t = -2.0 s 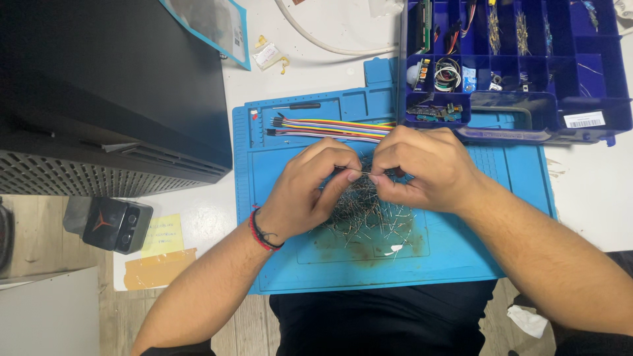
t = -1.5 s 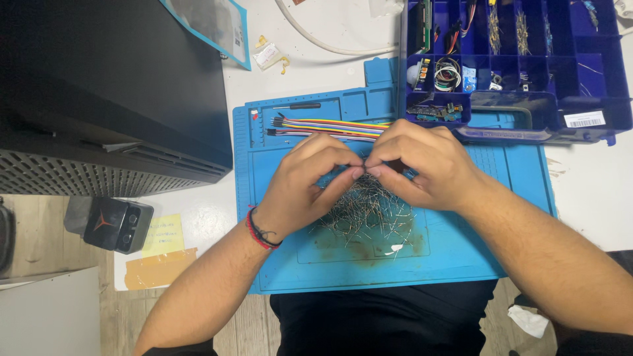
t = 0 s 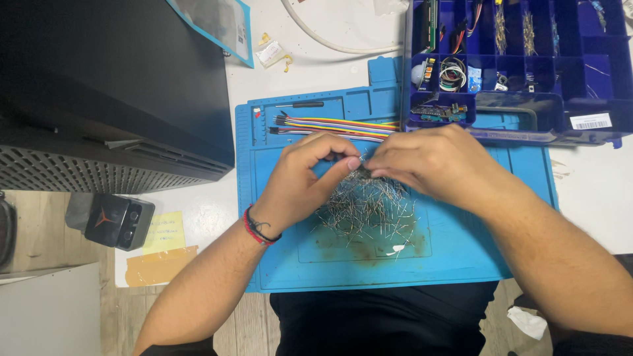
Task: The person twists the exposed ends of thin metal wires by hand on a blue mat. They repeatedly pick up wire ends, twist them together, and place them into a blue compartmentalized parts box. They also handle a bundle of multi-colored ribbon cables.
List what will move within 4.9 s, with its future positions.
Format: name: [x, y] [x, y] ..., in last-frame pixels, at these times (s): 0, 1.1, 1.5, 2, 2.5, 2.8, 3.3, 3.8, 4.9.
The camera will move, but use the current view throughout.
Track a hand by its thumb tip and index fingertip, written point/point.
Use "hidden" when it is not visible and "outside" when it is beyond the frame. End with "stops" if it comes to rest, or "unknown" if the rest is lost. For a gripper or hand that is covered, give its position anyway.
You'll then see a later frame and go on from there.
left hand: [357, 161]/[360, 155] [361, 165]/[356, 161] [360, 168]/[356, 166] [360, 170]/[359, 169] [361, 170]/[366, 160] [360, 166]/[366, 159] [364, 169]/[363, 158] [354, 158]/[361, 152] [356, 161]/[362, 159]
right hand: [373, 170]/[372, 173] [373, 155]/[378, 159] [378, 157]/[379, 164] [378, 161]/[379, 167] [374, 162]/[372, 168] [376, 156]/[375, 161] [375, 163]/[375, 168] [376, 157]/[376, 160] [370, 154]/[371, 160]

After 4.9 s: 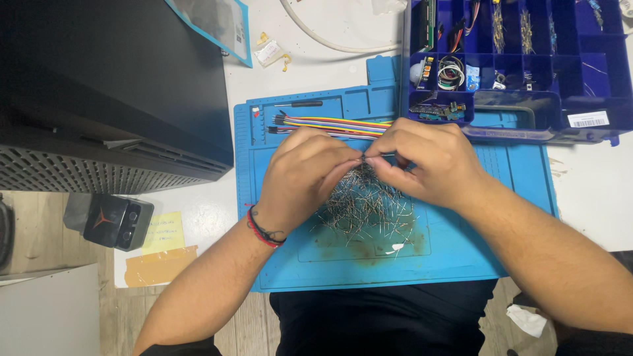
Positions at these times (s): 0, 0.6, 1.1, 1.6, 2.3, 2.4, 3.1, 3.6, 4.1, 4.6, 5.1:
small resistor with thin wire leads: [363, 158] [360, 154] [357, 154] [355, 155] [355, 155] [352, 148] [347, 145] [360, 151] stops
left hand: [355, 160]/[361, 157] [351, 154]/[358, 150] [348, 152]/[356, 149] [345, 151]/[354, 150] [346, 154]/[351, 151] [341, 149]/[347, 147] [342, 145]/[343, 140] [358, 159]/[361, 152] [351, 156]/[357, 154] stops
right hand: [369, 153]/[370, 158] [366, 153]/[367, 154] [363, 149]/[360, 153] [357, 152]/[356, 155] [359, 150]/[356, 153] [375, 143]/[372, 136] [367, 160]/[366, 161] [365, 146]/[364, 148] [366, 146]/[362, 151] stops

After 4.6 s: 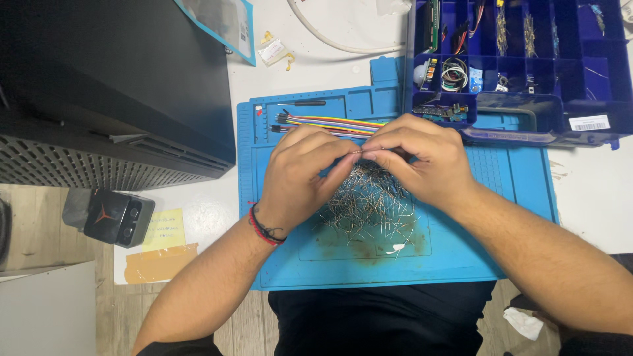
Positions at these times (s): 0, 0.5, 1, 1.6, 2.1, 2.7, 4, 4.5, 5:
right hand: [366, 146]/[363, 148] [364, 149]/[363, 150] [376, 147]/[369, 145] [368, 154]/[383, 139] [366, 150]/[369, 150] [371, 147]/[370, 149] [368, 150]/[367, 149] [371, 150]/[366, 144] [367, 153]/[365, 150]

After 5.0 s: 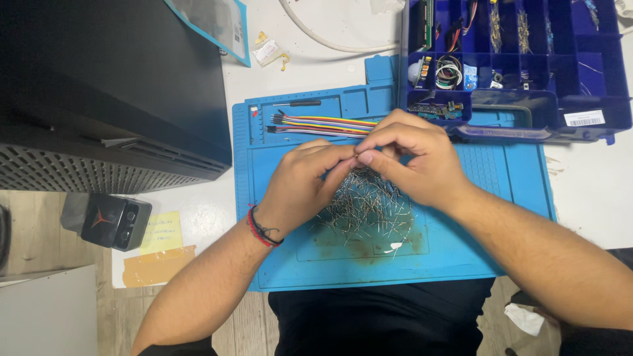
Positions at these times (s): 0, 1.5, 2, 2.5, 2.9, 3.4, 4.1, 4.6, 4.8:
left hand: [349, 161]/[365, 154] [359, 182]/[370, 154] [358, 174]/[358, 173] [357, 164]/[358, 165] [359, 169]/[360, 162] [358, 166]/[363, 161] [354, 162]/[359, 158] [356, 164]/[361, 161] [356, 160]/[357, 157]

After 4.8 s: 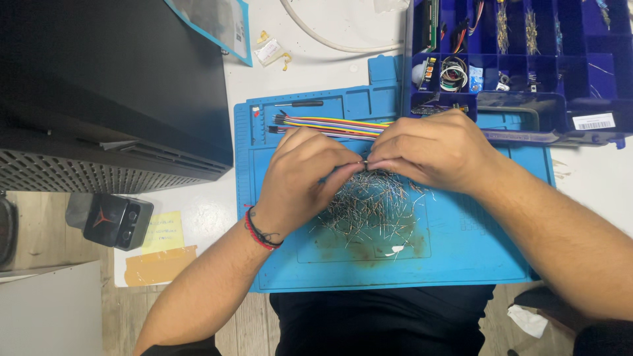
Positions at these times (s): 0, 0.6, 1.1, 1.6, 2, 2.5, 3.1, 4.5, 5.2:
left hand: [358, 163]/[360, 160] [357, 167]/[360, 164] [360, 171]/[363, 169] [363, 173]/[367, 170] [361, 169]/[364, 166] [359, 169]/[361, 166] [361, 166]/[365, 163] [362, 161]/[360, 155] [363, 181]/[366, 152]
right hand: [370, 156]/[370, 161] [371, 158]/[371, 163] [371, 165]/[375, 171] [370, 167]/[378, 173] [373, 162]/[374, 166] [371, 161]/[370, 168] [373, 156]/[371, 167] [572, 0]/outside [536, 8]/outside

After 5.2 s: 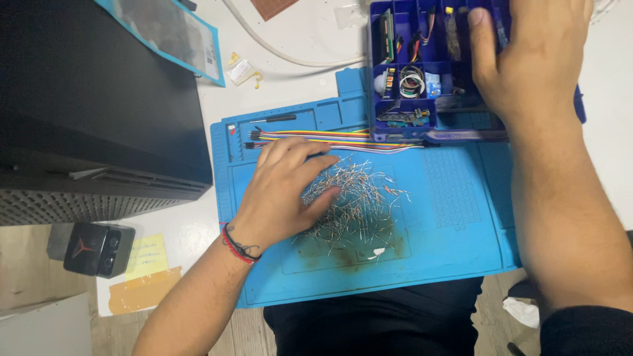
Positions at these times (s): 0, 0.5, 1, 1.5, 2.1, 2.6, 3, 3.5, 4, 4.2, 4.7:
left hand: [337, 188]/[337, 160] [334, 193]/[333, 180] [336, 182]/[328, 138] [334, 179]/[334, 143] [334, 178]/[337, 174] [332, 174]/[334, 170] [337, 178]/[337, 173] [329, 175]/[332, 172] stops
right hand: [475, 17]/outside [407, 87]/[432, 90] [361, 162]/[353, 152] [336, 172]/[341, 173] [338, 170]/[340, 171] [336, 169]/[336, 168] [338, 170]/[341, 163] [342, 163]/[345, 167] [337, 171]/[342, 170] stops

